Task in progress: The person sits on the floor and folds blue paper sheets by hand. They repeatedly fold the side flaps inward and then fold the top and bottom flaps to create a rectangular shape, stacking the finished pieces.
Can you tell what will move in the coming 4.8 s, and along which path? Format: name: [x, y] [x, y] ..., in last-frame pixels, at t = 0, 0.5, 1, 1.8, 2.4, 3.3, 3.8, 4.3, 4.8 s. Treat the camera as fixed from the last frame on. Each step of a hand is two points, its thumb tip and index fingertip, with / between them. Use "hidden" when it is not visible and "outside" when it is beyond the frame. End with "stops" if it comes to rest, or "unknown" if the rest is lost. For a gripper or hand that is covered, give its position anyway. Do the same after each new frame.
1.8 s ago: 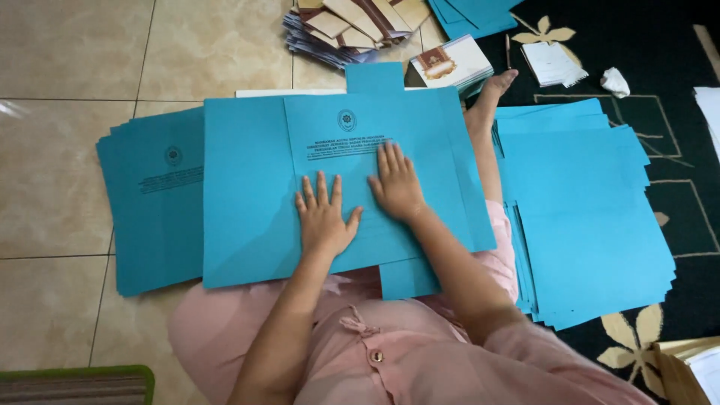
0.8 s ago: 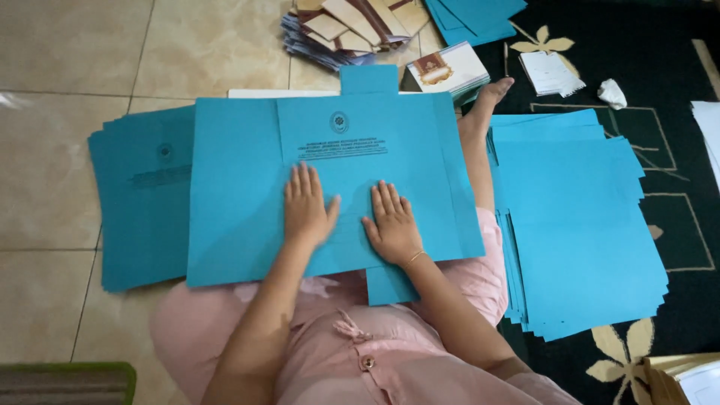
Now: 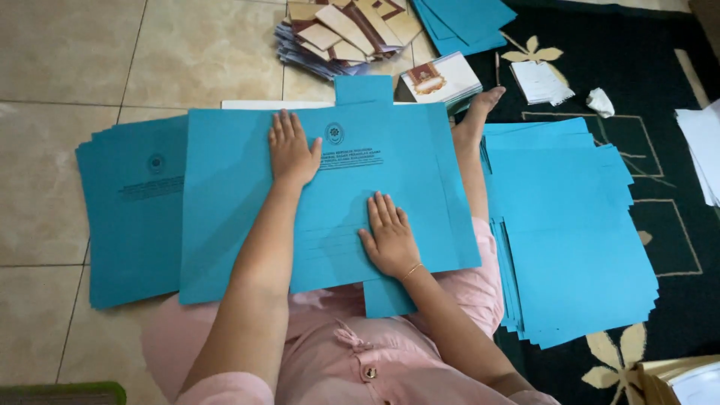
blue paper folder with printed emblem: [356, 191] [346, 193] [341, 196] [342, 197] [344, 195] [346, 193] [346, 194] [347, 195] [350, 199]
left hand: [320, 138]/[293, 116] [336, 250]/[312, 221] [335, 247]/[312, 220] [336, 250]/[312, 221] [335, 249]/[309, 220] [324, 152]/[293, 128] [338, 249]/[307, 222] [319, 151]/[289, 128] [329, 181]/[296, 155]
right hand: [359, 232]/[369, 201] [359, 234]/[370, 202] [344, 138]/[363, 109] [349, 182]/[362, 150] [355, 229]/[366, 197] [358, 239]/[369, 207] [360, 240]/[370, 208] [360, 240]/[370, 208] [369, 245]/[376, 213]

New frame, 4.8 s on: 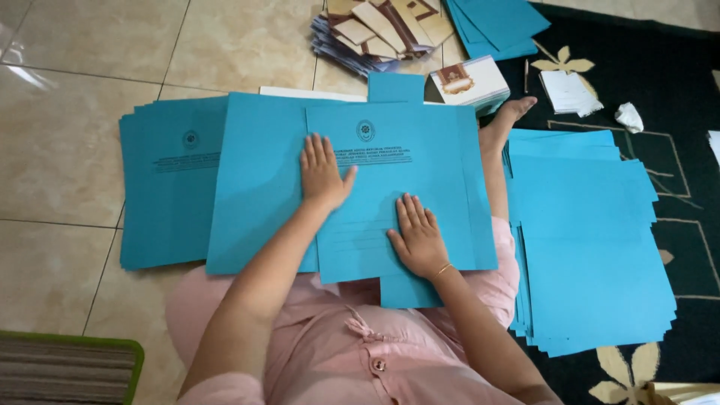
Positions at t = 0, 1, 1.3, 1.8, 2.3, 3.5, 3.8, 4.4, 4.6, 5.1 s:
blue paper folder with printed emblem: [374, 187] [372, 195] [372, 194] [373, 197] [373, 194] [381, 200] [390, 200] [395, 195] [393, 201] [391, 216]
left hand: [355, 167]/[325, 139] [368, 237]/[343, 204] [368, 238]/[344, 205] [365, 238]/[341, 205] [366, 238]/[342, 205] [375, 243]/[351, 209] [370, 236]/[341, 205] [364, 151]/[337, 125] [367, 215]/[347, 183] [349, 246]/[332, 220]
right hand: [388, 232]/[397, 202] [386, 230]/[397, 199] [375, 151]/[393, 125] [388, 214]/[402, 184] [387, 200]/[405, 172] [382, 149]/[400, 123] [394, 234]/[412, 203] [395, 229]/[412, 200] [394, 229]/[412, 200] [416, 222]/[439, 199]

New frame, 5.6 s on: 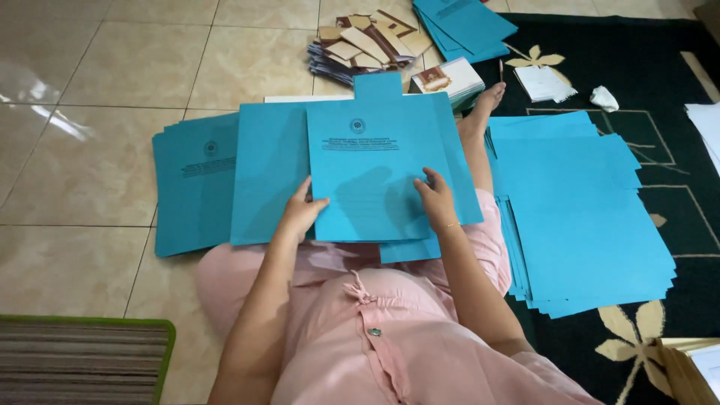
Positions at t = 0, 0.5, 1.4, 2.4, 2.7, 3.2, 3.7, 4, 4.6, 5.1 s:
blue paper folder with printed emblem: [367, 166] [277, 161] [206, 182] [188, 177] stops
blue paper folder sheet with flaps: [276, 169] [276, 169] [328, 155] [349, 159] [351, 158] [330, 156] [327, 156] stops
left hand: [328, 201]/[311, 181] [238, 202]/[216, 174] [171, 227]/[154, 208] [265, 174]/[237, 165] [265, 173]/[240, 168] [358, 191]/[339, 161] [362, 195]/[342, 168] stops
right hand: [416, 179]/[426, 167] [333, 173]/[332, 157] [294, 188]/[290, 168] [427, 179]/[448, 159] [424, 181]/[449, 161] [406, 179]/[447, 151] [404, 182]/[446, 157] [407, 183]/[436, 152] [389, 178]/[414, 160] [385, 102]/[406, 86]

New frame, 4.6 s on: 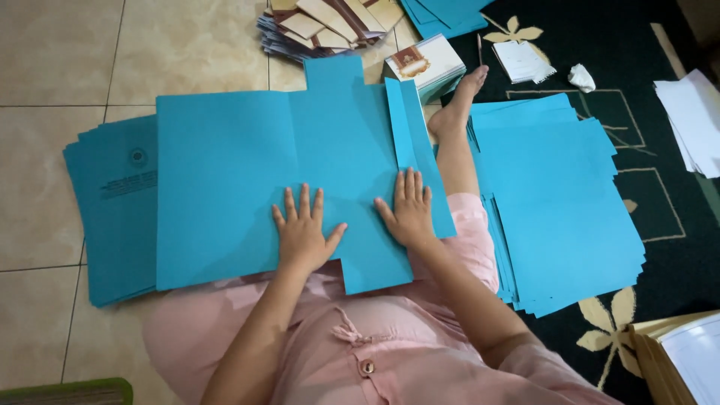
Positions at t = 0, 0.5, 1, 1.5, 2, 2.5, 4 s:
left hand: [345, 225]/[318, 192] [346, 226]/[319, 194] [344, 225]/[318, 193] [346, 225]/[318, 194] [344, 228]/[317, 195] [343, 226]/[317, 194] [341, 271]/[329, 204]
right hand: [374, 200]/[399, 174] [362, 104]/[385, 83] [381, 220]/[405, 190] [358, 111]/[382, 88] [366, 160]/[388, 134] [379, 206]/[403, 178] [384, 203]/[402, 178]

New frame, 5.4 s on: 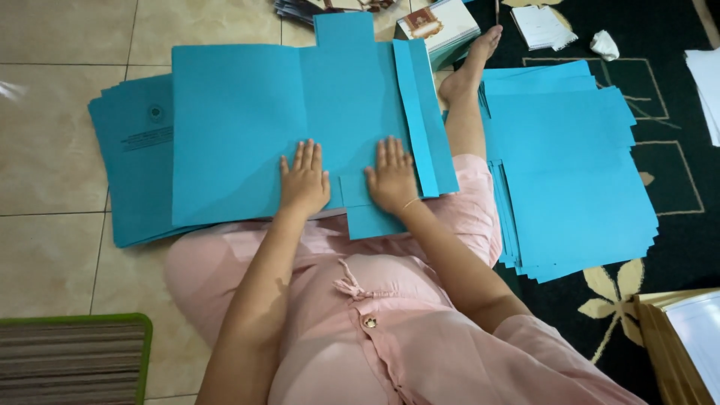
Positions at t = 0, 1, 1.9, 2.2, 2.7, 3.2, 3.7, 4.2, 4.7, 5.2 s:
left hand: [324, 172]/[318, 147] [325, 172]/[316, 147] [323, 171]/[316, 147] [324, 178]/[316, 148] [335, 153]/[309, 129] [320, 68]/[298, 43] [337, 177]/[320, 148] [329, 66]/[310, 42] [336, 179]/[318, 151] [330, 81]/[311, 57]
right hand: [366, 170]/[381, 143] [361, 51]/[385, 25] [340, 69]/[355, 44] [349, 137]/[345, 110] [371, 150]/[407, 131] stops

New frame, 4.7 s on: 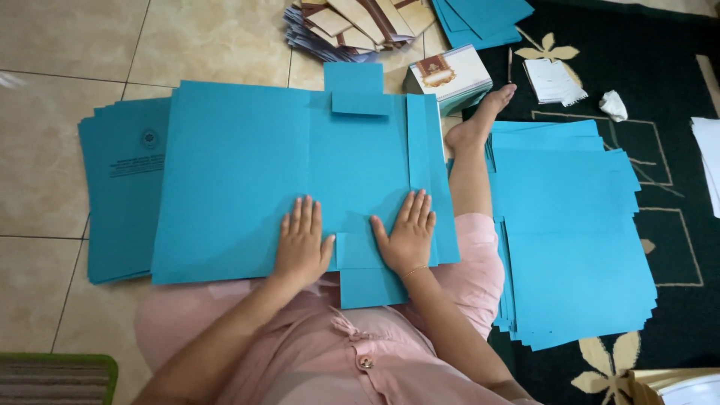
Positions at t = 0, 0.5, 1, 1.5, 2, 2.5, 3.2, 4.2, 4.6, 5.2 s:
blue paper folder sheet with flaps: [309, 180] [312, 182] [307, 184] [305, 192] [306, 192] [348, 202] [371, 191] [348, 195] stops
left hand: [332, 238]/[317, 206] [337, 132]/[320, 105] [316, 215]/[291, 186] [219, 220]/[156, 218] [175, 203]/[158, 206] [333, 206]/[321, 179] [370, 227]/[352, 197] [352, 243]/[336, 207] stops
right hand: [371, 216]/[411, 195] [370, 215]/[411, 194] [369, 223]/[411, 199] [369, 227]/[409, 201] [371, 226]/[410, 200] [373, 224]/[412, 199] [432, 210]/[422, 190] [358, 172]/[382, 147] [356, 148]/[381, 124] [360, 223]/[377, 191]

